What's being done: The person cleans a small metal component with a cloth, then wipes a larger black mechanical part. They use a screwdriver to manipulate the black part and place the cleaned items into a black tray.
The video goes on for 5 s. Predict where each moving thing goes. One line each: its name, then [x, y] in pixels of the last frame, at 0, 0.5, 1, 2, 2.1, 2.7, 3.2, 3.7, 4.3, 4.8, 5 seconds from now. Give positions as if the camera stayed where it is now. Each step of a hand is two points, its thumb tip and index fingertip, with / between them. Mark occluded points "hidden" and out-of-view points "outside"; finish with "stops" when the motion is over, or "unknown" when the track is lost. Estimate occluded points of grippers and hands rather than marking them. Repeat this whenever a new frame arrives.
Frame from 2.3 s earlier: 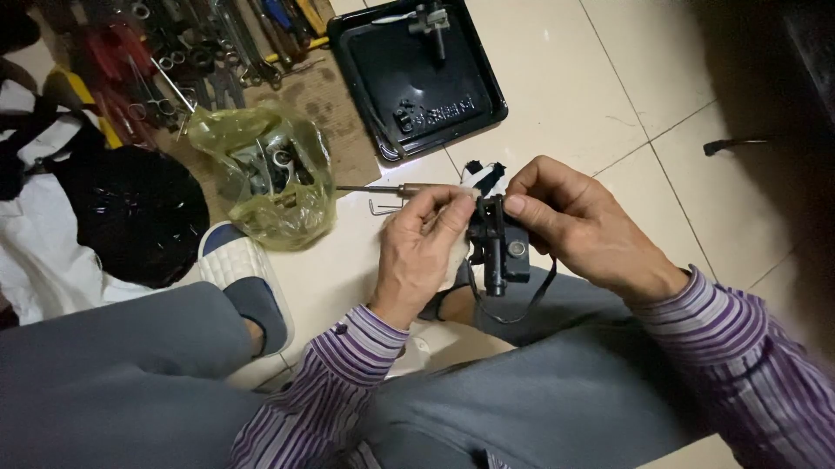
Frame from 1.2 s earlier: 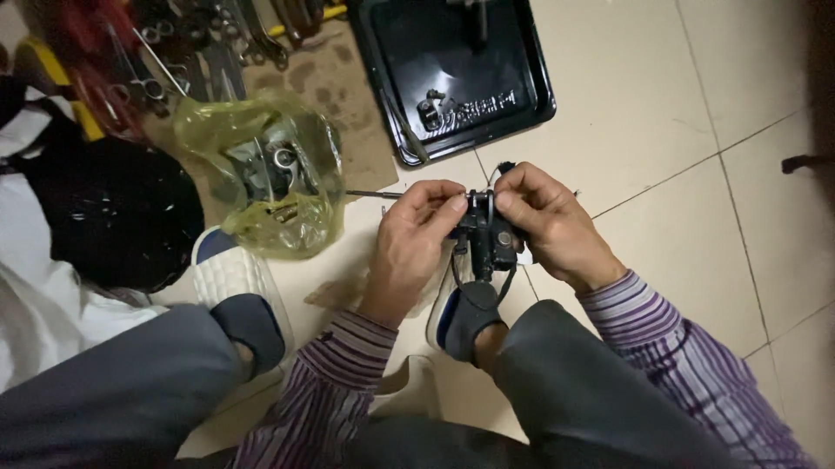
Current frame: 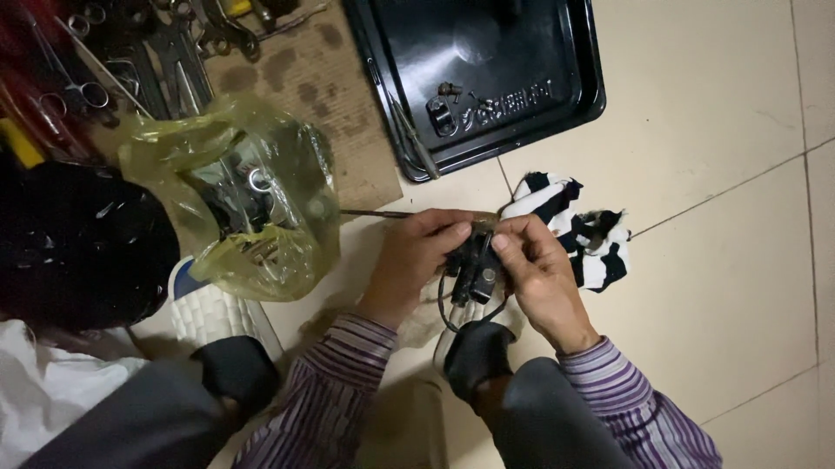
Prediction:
black mechanical part with cable: [474, 267] [475, 252] [485, 249] [469, 246] [461, 247] [451, 249] [455, 251] [456, 257] [458, 265] stops
left hand: [476, 223]/[474, 214] [466, 213]/[473, 207] [482, 206]/[477, 211] [465, 200]/[459, 211] [456, 205]/[451, 215] [438, 229]/[440, 234] [450, 233]/[439, 235] stops
right hand: [498, 236]/[494, 233] [496, 227]/[490, 224] [499, 224]/[494, 222] [484, 223]/[480, 226] [475, 221]/[472, 224] [462, 242]/[459, 238] [459, 253]/[459, 242] [460, 257]/[456, 249] [461, 267]/[469, 260] [453, 258]/[463, 250] [461, 258]/[464, 253]

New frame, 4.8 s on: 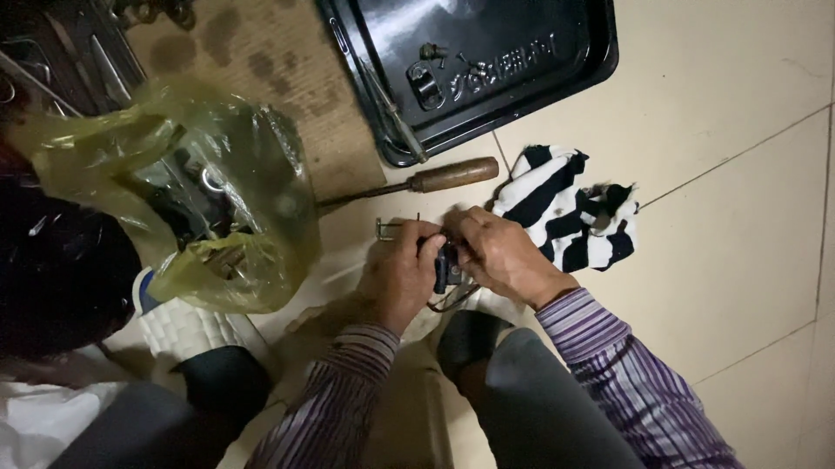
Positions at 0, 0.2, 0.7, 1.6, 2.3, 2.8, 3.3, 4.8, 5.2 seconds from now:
small metal pin component: hidden hidden [475, 235] [493, 201] [482, 217] [494, 212] [495, 217] [490, 223] [508, 299]
left hand: [440, 232]/[431, 228] [439, 231]/[433, 228] [440, 231]/[433, 231] [449, 207]/[465, 200] [466, 214]/[466, 199] [479, 211]/[485, 193] [485, 213]/[485, 206] [472, 224]/[472, 211] [483, 310]/[498, 311]
right hand: [445, 252]/[456, 241] [454, 252]/[458, 245] [475, 236]/[469, 227] [493, 215]/[490, 199] [492, 229]/[493, 212] [514, 215]/[505, 206] [506, 219]/[504, 203] [534, 216]/[514, 237] [495, 385]/[507, 363]

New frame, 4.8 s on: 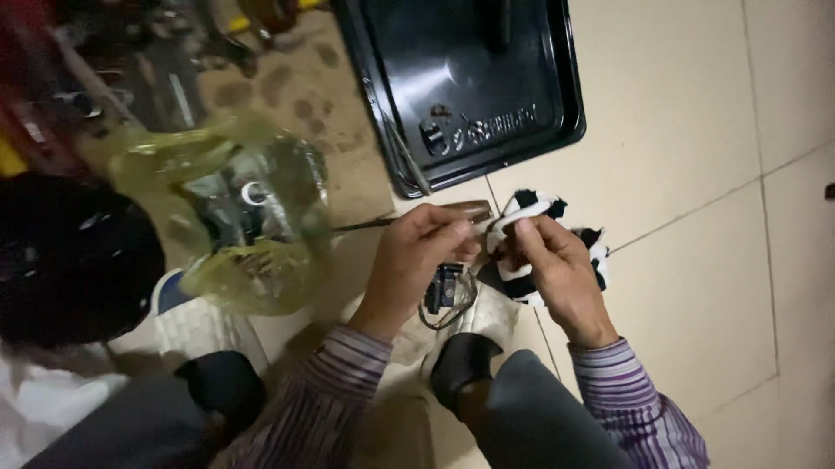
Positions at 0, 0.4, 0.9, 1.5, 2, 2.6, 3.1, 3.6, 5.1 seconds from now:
small metal pin component: [480, 225] [495, 277] outside outside outside outside outside outside outside
beige cleaning cloth: [411, 343] [427, 331] [449, 316] [480, 295] [423, 278] [482, 273] [488, 306] [525, 325] [516, 330]
left hand: [465, 225]/[465, 217] [475, 286]/[488, 290] outside outside outside outside outside outside outside
right hand: [518, 220]/[502, 241] [490, 369]/[501, 353] [450, 412]/[442, 401] [492, 378]/[480, 326] outside outside outside outside outside

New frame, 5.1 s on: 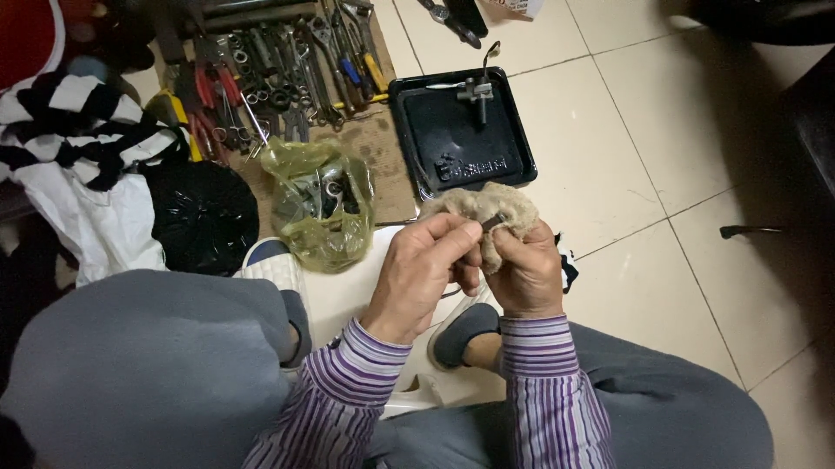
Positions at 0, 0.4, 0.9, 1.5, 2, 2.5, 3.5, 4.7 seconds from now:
small metal pin component: [491, 223] [481, 214] [475, 219] [472, 211] [491, 221] [490, 226] [483, 220] [491, 222]
beige cleaning cloth: [488, 212] [506, 211] [500, 214] [511, 197] [520, 210] [498, 203] [515, 208] [501, 211]
left hand: [479, 227]/[484, 237] [470, 217]/[478, 232] [466, 216]/[473, 234] [456, 213]/[469, 228] [475, 230]/[483, 243] [479, 233]/[489, 246] [469, 224]/[480, 233] [474, 224]/[488, 244]
right hand: [486, 237]/[485, 209] [504, 226]/[499, 196] [489, 218]/[484, 214] [504, 212]/[503, 201] [522, 204]/[523, 183] [510, 202]/[514, 184] [503, 214]/[505, 196] [536, 204]/[533, 179]

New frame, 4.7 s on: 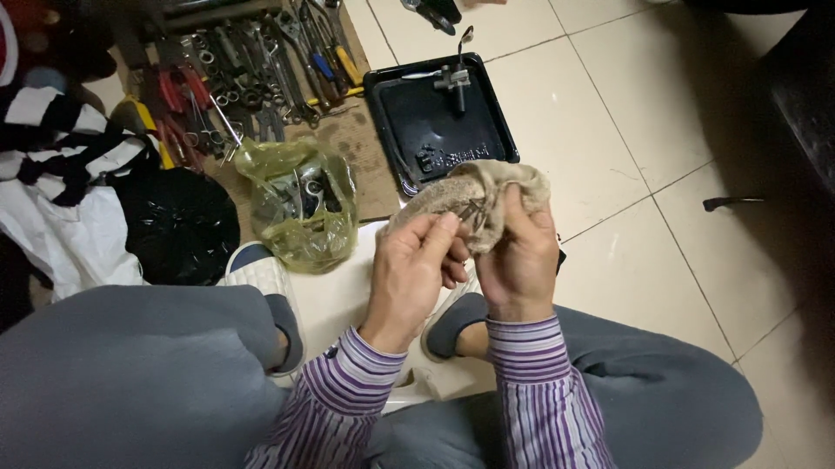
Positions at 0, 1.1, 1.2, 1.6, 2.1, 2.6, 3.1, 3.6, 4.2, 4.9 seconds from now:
beige cleaning cloth: [476, 199] [472, 196] [477, 198] [478, 203] [472, 206] [487, 200] [484, 215] [489, 208] [493, 211] [496, 216]
left hand: [450, 215]/[465, 233] [448, 206]/[465, 225] [450, 211]/[466, 229] [448, 212]/[460, 218] [444, 212]/[456, 210] [455, 220]/[453, 209] [449, 216]/[467, 225] [460, 228]/[460, 218] [469, 235]/[466, 226] [453, 222]/[471, 240]
right hand: [511, 190]/[506, 164] [471, 218]/[471, 192] [473, 210]/[475, 188] [478, 202]/[471, 193] [480, 198]/[462, 201] [471, 216]/[469, 199] [484, 222]/[477, 199] [476, 219]/[477, 203] [478, 218]/[476, 195] [471, 233]/[471, 209]

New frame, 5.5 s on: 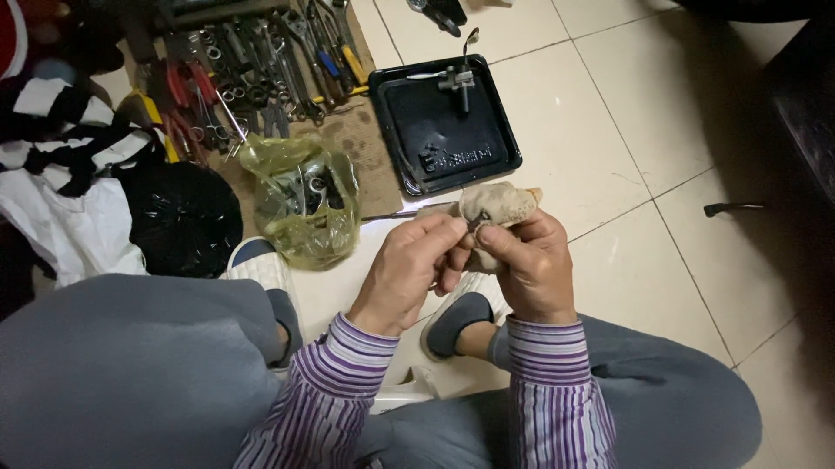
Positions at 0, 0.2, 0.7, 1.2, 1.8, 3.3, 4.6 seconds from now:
right hand: [472, 230]/[478, 214] [488, 217]/[486, 201] [487, 213]/[482, 204] [503, 219]/[495, 206] [543, 192]/[534, 176] [510, 203]/[516, 187] [509, 211]/[522, 196]

